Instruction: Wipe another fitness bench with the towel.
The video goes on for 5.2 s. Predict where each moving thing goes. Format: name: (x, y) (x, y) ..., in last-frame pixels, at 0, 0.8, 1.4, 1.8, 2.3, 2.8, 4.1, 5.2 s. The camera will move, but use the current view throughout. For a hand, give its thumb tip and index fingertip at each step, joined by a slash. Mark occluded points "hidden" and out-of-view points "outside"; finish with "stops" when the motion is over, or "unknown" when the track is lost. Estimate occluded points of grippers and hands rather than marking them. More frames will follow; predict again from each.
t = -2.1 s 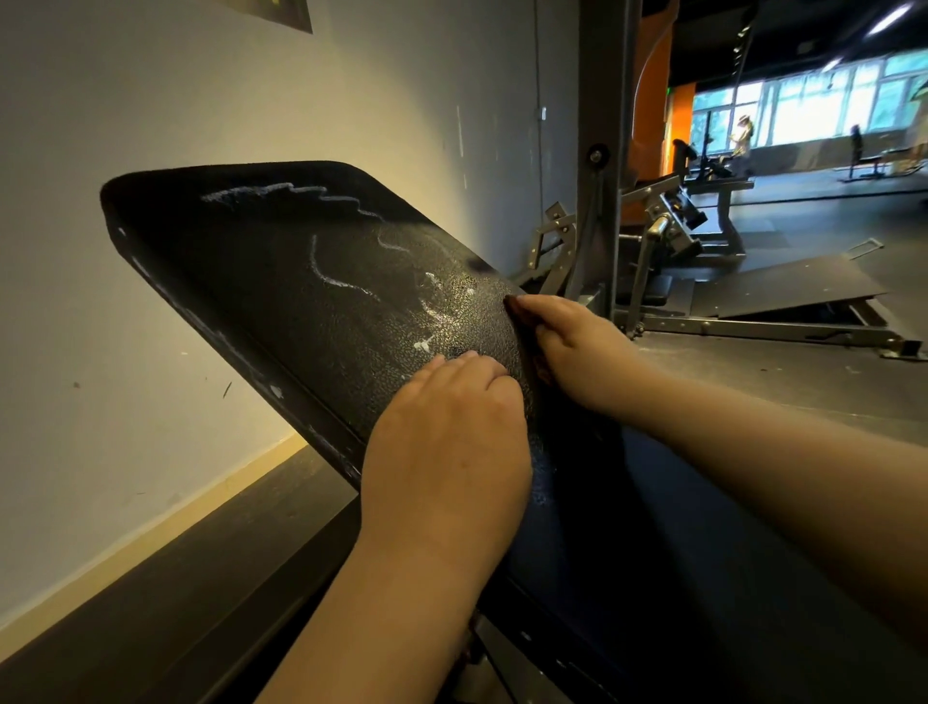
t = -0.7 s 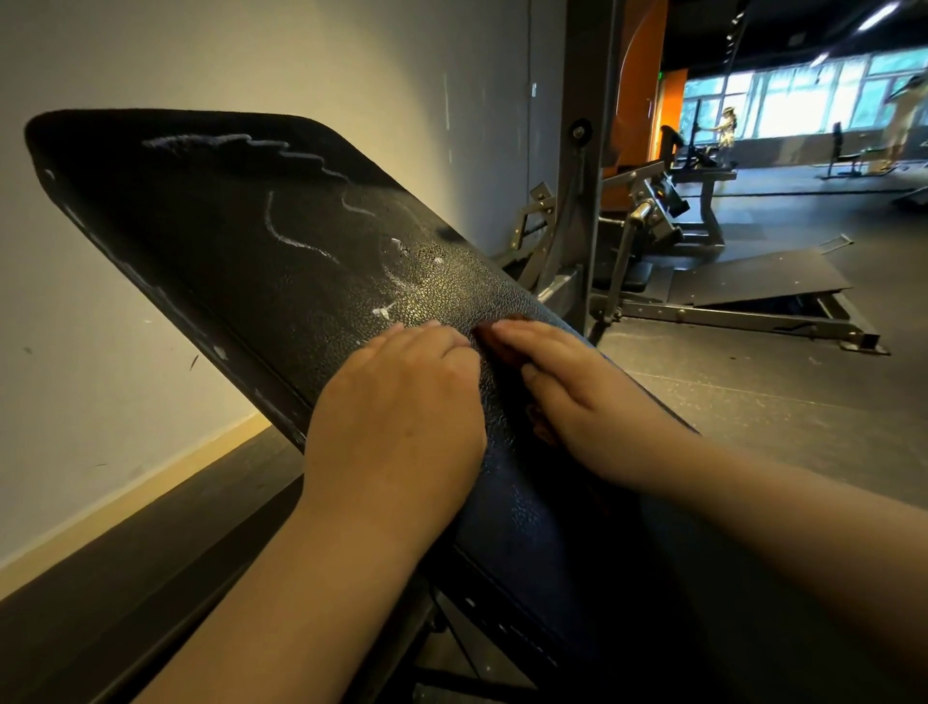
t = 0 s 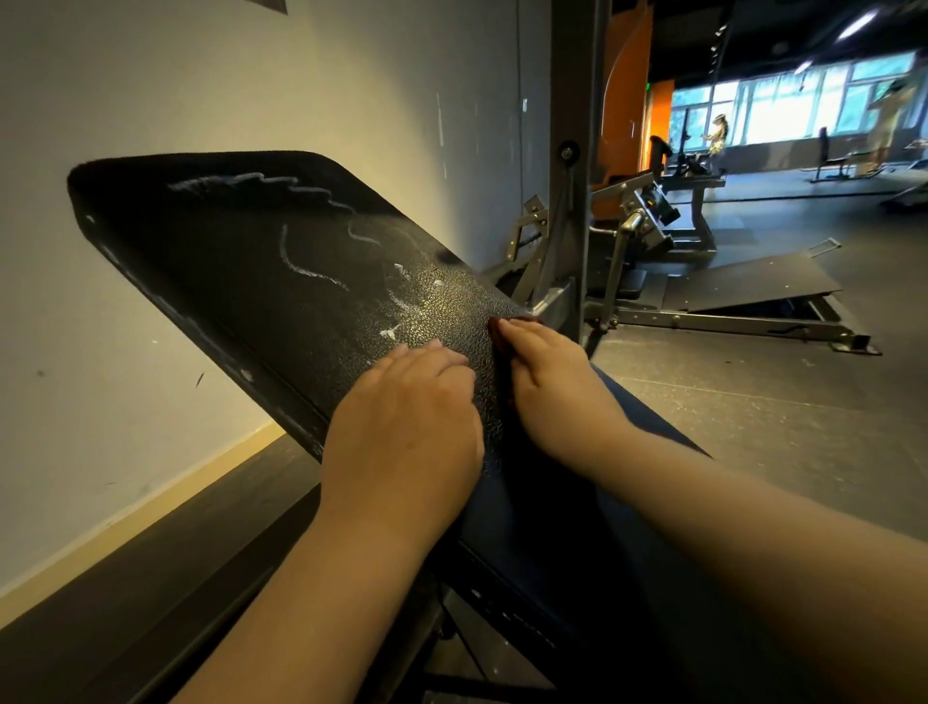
small dark red towel: (499, 338) (470, 394) (378, 367) (373, 377) (408, 331) (405, 315) (452, 350) (383, 273)
left hand: (447, 408)/(458, 386) (392, 426)/(411, 391) (287, 409)/(338, 385) (316, 392)/(359, 375) (392, 340)/(381, 267) (387, 312)/(386, 286) (440, 348)/(451, 297) (367, 277)/(360, 252)
right hand: (516, 356)/(498, 318) (490, 411)/(447, 360) (394, 380)/(356, 323) (358, 338)/(354, 310) (459, 352)/(441, 304) (489, 336)/(462, 303) (480, 335)/(467, 304) (479, 344)/(463, 306)

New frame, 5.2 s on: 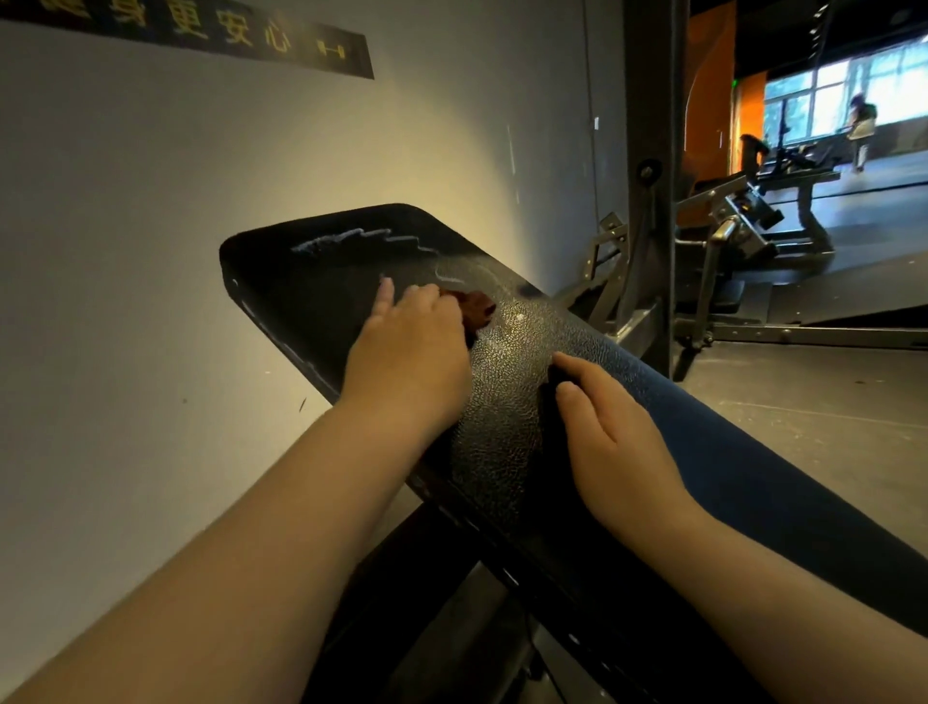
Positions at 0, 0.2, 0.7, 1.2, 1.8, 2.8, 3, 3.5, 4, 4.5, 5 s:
small dark red towel: (470, 312) (542, 366) (538, 372) (548, 363) (527, 342) (490, 294) (562, 334) (560, 357) (563, 378) (509, 372) (483, 366)
left hand: (456, 318)/(449, 294) (556, 404)/(568, 356) (533, 372)/(542, 338) (546, 372)/(553, 332) (506, 340)/(510, 305) (480, 302)/(474, 281) (560, 360)/(557, 328) (550, 378)/(558, 347) (562, 408)/(576, 353) (491, 368)/(507, 320) (459, 360)/(480, 310)
right hand: (567, 379)/(547, 340) (567, 378)/(541, 346) (569, 376)/(543, 344) (575, 379)/(552, 341) (572, 361)/(552, 324) (580, 362)/(557, 328) (589, 366)/(562, 330) (592, 365)/(560, 336) (593, 366)/(566, 332) (554, 364)/(541, 339) (519, 386)/(494, 358)

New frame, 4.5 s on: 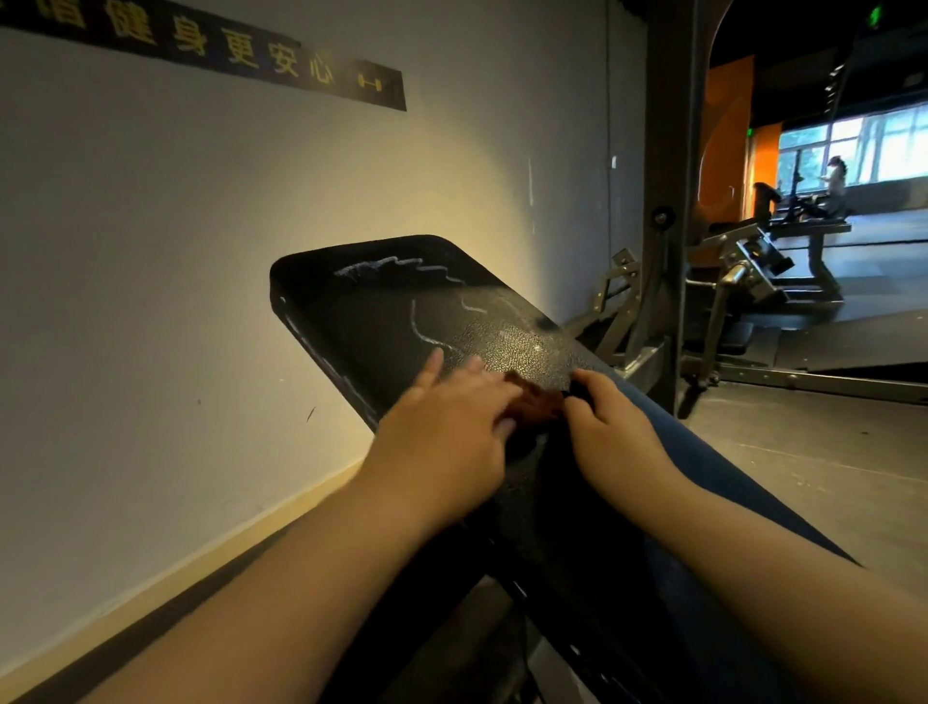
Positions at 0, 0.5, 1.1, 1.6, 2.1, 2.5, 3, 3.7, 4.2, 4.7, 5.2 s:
small dark red towel: (528, 402) (504, 395) (443, 352) (441, 346) (470, 367) (482, 342) (501, 352) (495, 364) (509, 357) (515, 362) (505, 343)
left hand: (512, 397)/(529, 354) (483, 388)/(505, 343) (427, 354)/(435, 320) (423, 347)/(422, 318) (446, 370)/(487, 342) (444, 366)/(465, 343) (474, 375)/(483, 343) stops
right hand: (568, 397)/(556, 373) (536, 416)/(514, 388) (536, 420)/(524, 378) (535, 419)/(527, 376) (444, 383)/(456, 341) (486, 329)/(492, 312) (511, 351)/(498, 324) (508, 373)/(480, 341) (528, 363)/(508, 334) (536, 375)/(512, 343) (524, 356)/(502, 326)

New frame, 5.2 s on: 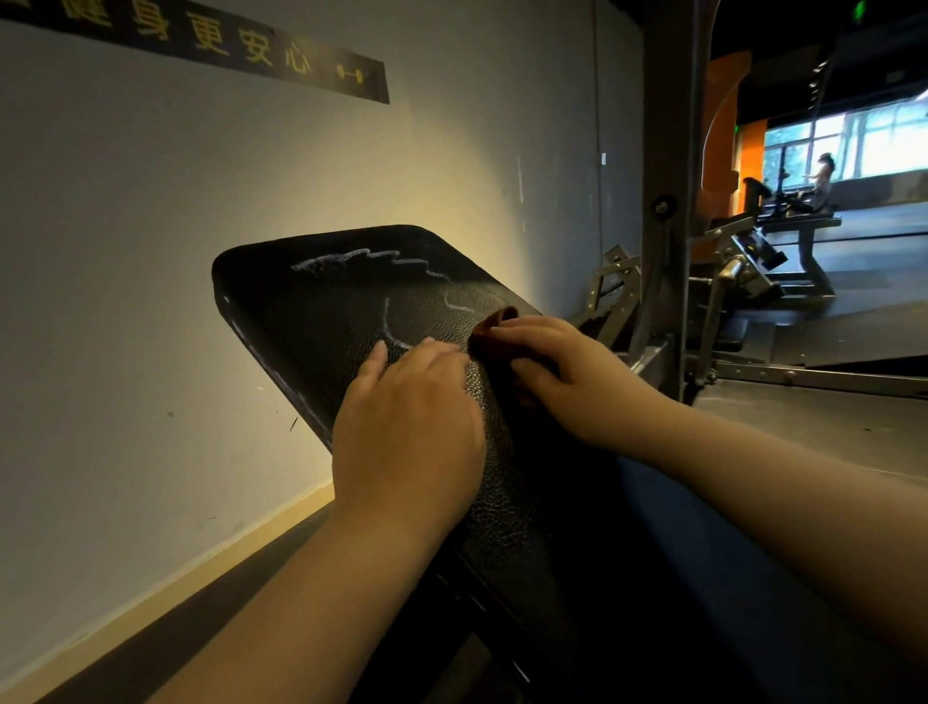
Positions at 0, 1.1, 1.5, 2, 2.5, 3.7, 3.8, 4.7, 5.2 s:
small dark red towel: (496, 345) (567, 394) (558, 441) (540, 426) (515, 414) (481, 367) (482, 384) (484, 369) (469, 376)
left hand: (457, 384)/(468, 349) (444, 390)/(458, 358) (450, 398)/(465, 363) (587, 499)/(517, 390) (512, 443)/(505, 354) (497, 393)/(485, 353) (471, 404)/(487, 359) (483, 391)/(486, 349) (446, 374)/(454, 331)
right hand: (519, 361)/(492, 326) (575, 409)/(567, 364) (583, 477)/(551, 411) (603, 374)/(543, 356) (568, 430)/(534, 379) (521, 370)/(514, 328) (522, 380)/(508, 340) (495, 415)/(477, 374) (505, 414)/(484, 374)

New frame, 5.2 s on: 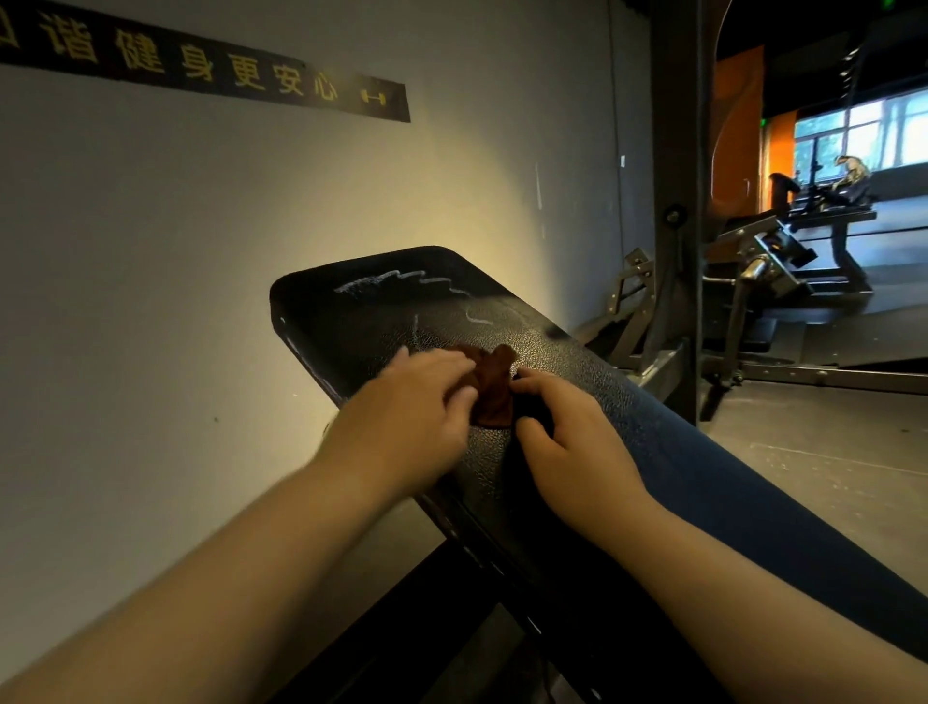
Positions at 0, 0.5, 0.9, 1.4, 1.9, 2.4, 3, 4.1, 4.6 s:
small dark red towel: (489, 382) (472, 385) (474, 383) (489, 393) (477, 387) (482, 390) (449, 356) (469, 349) (443, 338)
left hand: (468, 380)/(474, 342) (446, 385)/(458, 348) (457, 391)/(464, 344) (473, 405)/(484, 354) (455, 383)/(461, 331) (463, 386)/(467, 335) (430, 351)/(421, 318) (443, 352)/(437, 324) (436, 354)/(418, 316)
right hand: (520, 414)/(502, 379) (518, 413)/(502, 380) (520, 411)/(501, 379) (514, 415)/(501, 382) (519, 413)/(503, 380) (515, 416)/(500, 384) (524, 392)/(504, 380) (472, 363)/(460, 334) (443, 350)/(431, 319)

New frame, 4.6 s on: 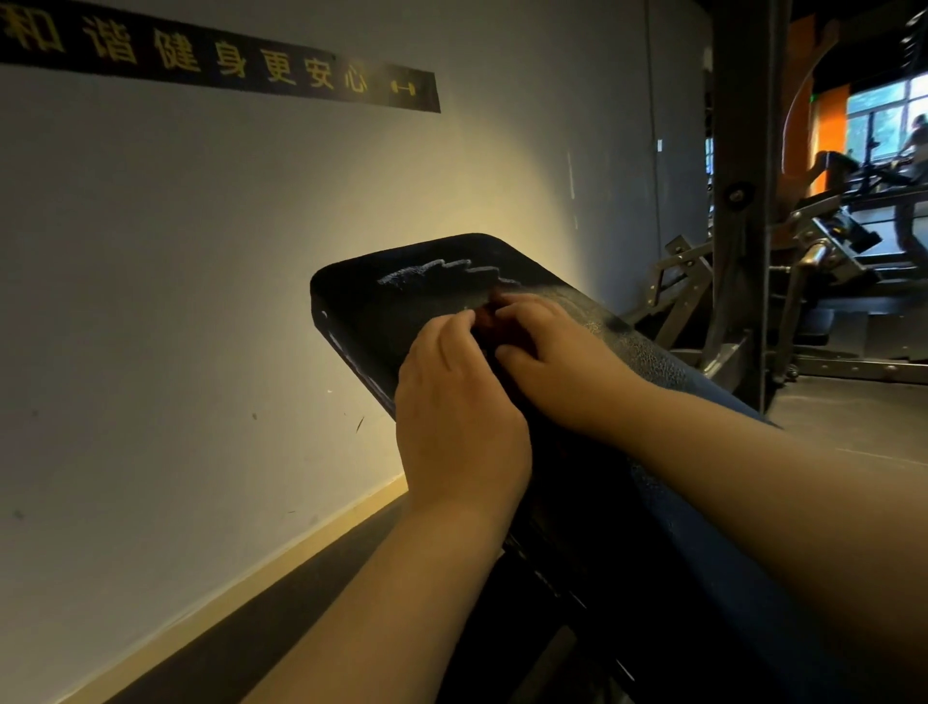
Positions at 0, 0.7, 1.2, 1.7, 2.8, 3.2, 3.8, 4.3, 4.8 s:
small dark red towel: (496, 331) (509, 371) (533, 371) (556, 397) (588, 458) (670, 433) (676, 513) (720, 551) (917, 591)
left hand: (495, 349)/(472, 306) (486, 366)/(470, 313) (482, 378)/(481, 333) (533, 450)/(547, 424) (537, 479)/(556, 461) (536, 497)/(565, 472) (546, 511)/(567, 484) (600, 623)/(614, 554) (656, 630)/(652, 564)
right hand: (497, 345)/(482, 310) (526, 384)/(494, 353) (557, 376)/(533, 346) (581, 406)/(556, 371) (612, 496)/(575, 436) (690, 459)/(667, 414) (728, 572)/(677, 507) (772, 610)/(718, 526) outside/(908, 547)

